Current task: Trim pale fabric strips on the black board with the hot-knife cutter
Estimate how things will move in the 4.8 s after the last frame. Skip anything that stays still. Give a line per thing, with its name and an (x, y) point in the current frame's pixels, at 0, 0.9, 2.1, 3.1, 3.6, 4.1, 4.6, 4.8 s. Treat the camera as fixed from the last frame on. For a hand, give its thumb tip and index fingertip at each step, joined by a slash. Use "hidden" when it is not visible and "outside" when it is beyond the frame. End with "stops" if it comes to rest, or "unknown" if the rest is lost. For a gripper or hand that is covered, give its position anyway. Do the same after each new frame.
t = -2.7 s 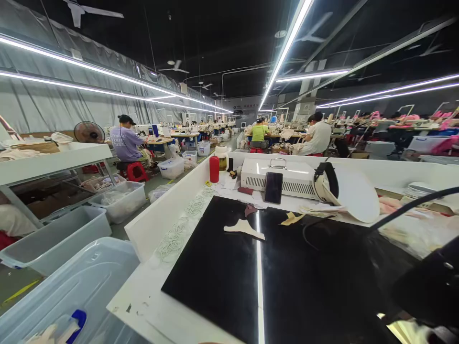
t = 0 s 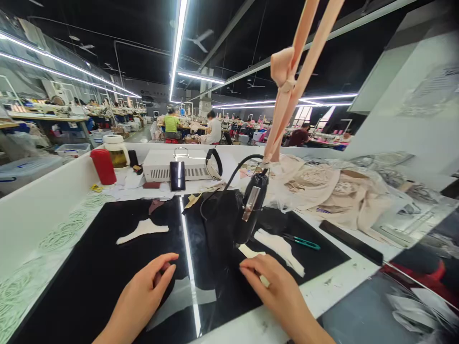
sheer pale fabric piece: hidden (266, 239) hidden (194, 299) (186, 284) (187, 283) (184, 297) (176, 315)
left hand: (172, 266)/(174, 258) (171, 267)/(174, 260) (173, 265)/(175, 258) (181, 279)/(187, 286) (173, 263)/(167, 282) (165, 256)/(160, 278) (161, 271)/(163, 286) (163, 289)/(167, 302)
right hand: (244, 268)/(240, 270) (266, 238)/(271, 241) unknown

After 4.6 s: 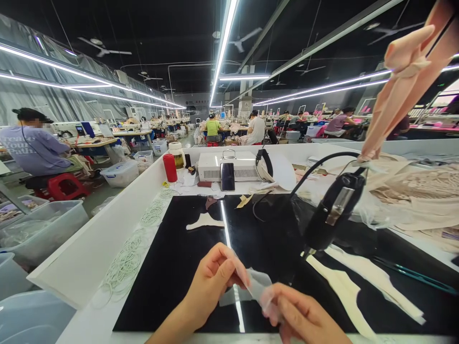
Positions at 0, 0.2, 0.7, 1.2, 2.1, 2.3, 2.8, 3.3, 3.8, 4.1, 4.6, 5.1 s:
sheer pale fabric piece: (259, 286) (256, 297) (257, 301) (255, 285) (250, 291) stops
left hand: (235, 256)/(235, 270) (242, 271)/(243, 284) (251, 269)/(251, 275) (253, 272)/(246, 283) (242, 284)/(242, 297) (241, 286)/(243, 299) (239, 287)/(241, 301) (239, 289)/(241, 300) (238, 291)/(241, 303) (237, 293)/(243, 300) (234, 292)/(244, 295) (236, 287)/(243, 290)

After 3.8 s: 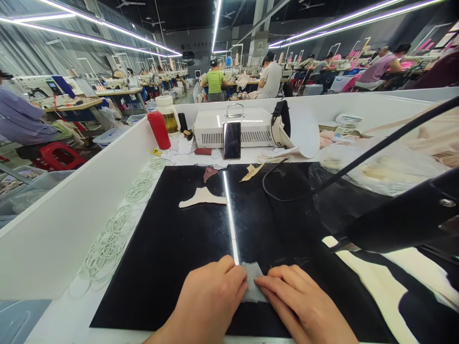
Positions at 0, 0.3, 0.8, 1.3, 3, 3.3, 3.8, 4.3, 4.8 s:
sheer pale fabric piece: (252, 282) (252, 283) (252, 282) (252, 282) (267, 287) stops
black hot-knife cutter: (414, 215) (414, 215) (414, 215) (414, 215) (452, 203) (415, 212) (352, 220) (349, 218) (338, 218)
left hand: (238, 277)/(241, 288) (237, 278)/(244, 285) (233, 278)/(245, 280) (236, 276)/(244, 277) (265, 301)/(259, 283) (264, 300)/(257, 282) (265, 304)/(258, 283) (268, 303)/(259, 284) (266, 299)/(259, 283)
right hand: (271, 288)/(256, 285) (271, 289)/(256, 285) (270, 290)/(256, 282) (269, 287)/(256, 283) (437, 217)/(413, 181) (350, 235)/(356, 186) (298, 233)/(308, 202) (295, 224)/(305, 201) (291, 229)/(297, 202)

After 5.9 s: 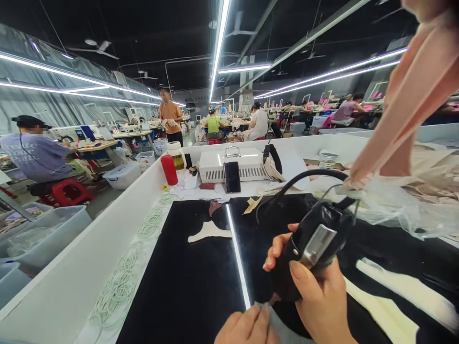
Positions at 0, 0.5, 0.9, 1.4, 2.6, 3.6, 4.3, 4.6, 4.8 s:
sheer pale fabric piece: (277, 323) (279, 327) (283, 331) (295, 335) (294, 335) (262, 332) (255, 340) outside outside
black hot-knife cutter: (314, 247) (389, 290) (429, 298) (408, 286) (417, 297) (338, 289) (308, 280) (298, 278) (295, 281)
left hand: (270, 325)/(268, 326) (291, 343)/(272, 329) (275, 338)/(274, 326) outside outside outside/(234, 330) outside outside outside
right hand: (288, 255)/(291, 234) (352, 295)/(347, 263) (380, 302)/(374, 264) (363, 294)/(362, 264) (365, 298)/(365, 264) (304, 299)/(305, 267) (267, 298)/(278, 264) (260, 298)/(271, 266) (256, 299)/(268, 268)

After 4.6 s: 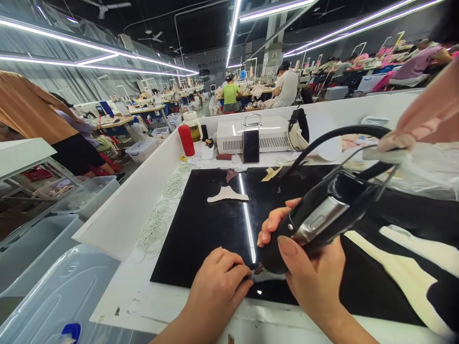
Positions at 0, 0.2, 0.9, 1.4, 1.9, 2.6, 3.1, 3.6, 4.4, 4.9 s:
sheer pale fabric piece: (263, 275) (263, 276) (256, 272) (263, 279) (258, 277) (268, 271) (272, 268) (276, 266) (282, 273) (281, 270)
black hot-knife cutter: (318, 218) (314, 220) (317, 223) (311, 222) (318, 227) hidden hidden hidden (344, 209) (372, 214)
left hand: (251, 277)/(254, 277) (251, 277)/(255, 276) (243, 286)/(249, 279) (247, 289)/(254, 283) (241, 284)/(247, 280) (251, 291)/(253, 284) unknown

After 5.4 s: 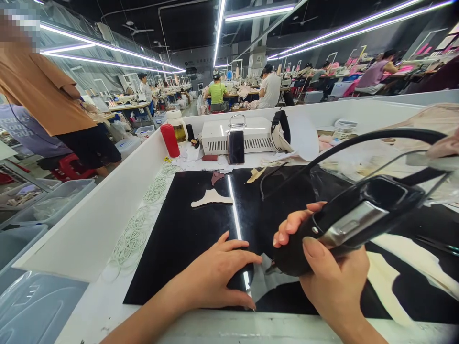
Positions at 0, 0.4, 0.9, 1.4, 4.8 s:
sheer pale fabric piece: (265, 277) (268, 281) (269, 282) (268, 282) (252, 264)
black hot-knife cutter: (349, 222) (346, 222) (338, 221) (339, 225) (341, 225)
left hand: (258, 312)/(265, 264) (262, 317)/(267, 266) (268, 328)/(268, 266) (265, 325)/(267, 263) (228, 252)/(240, 257)
right hand: (299, 231)/(310, 210) (298, 230)/(309, 210) (294, 230)/(305, 209) (290, 233)/(302, 212) (303, 228)/(313, 209)

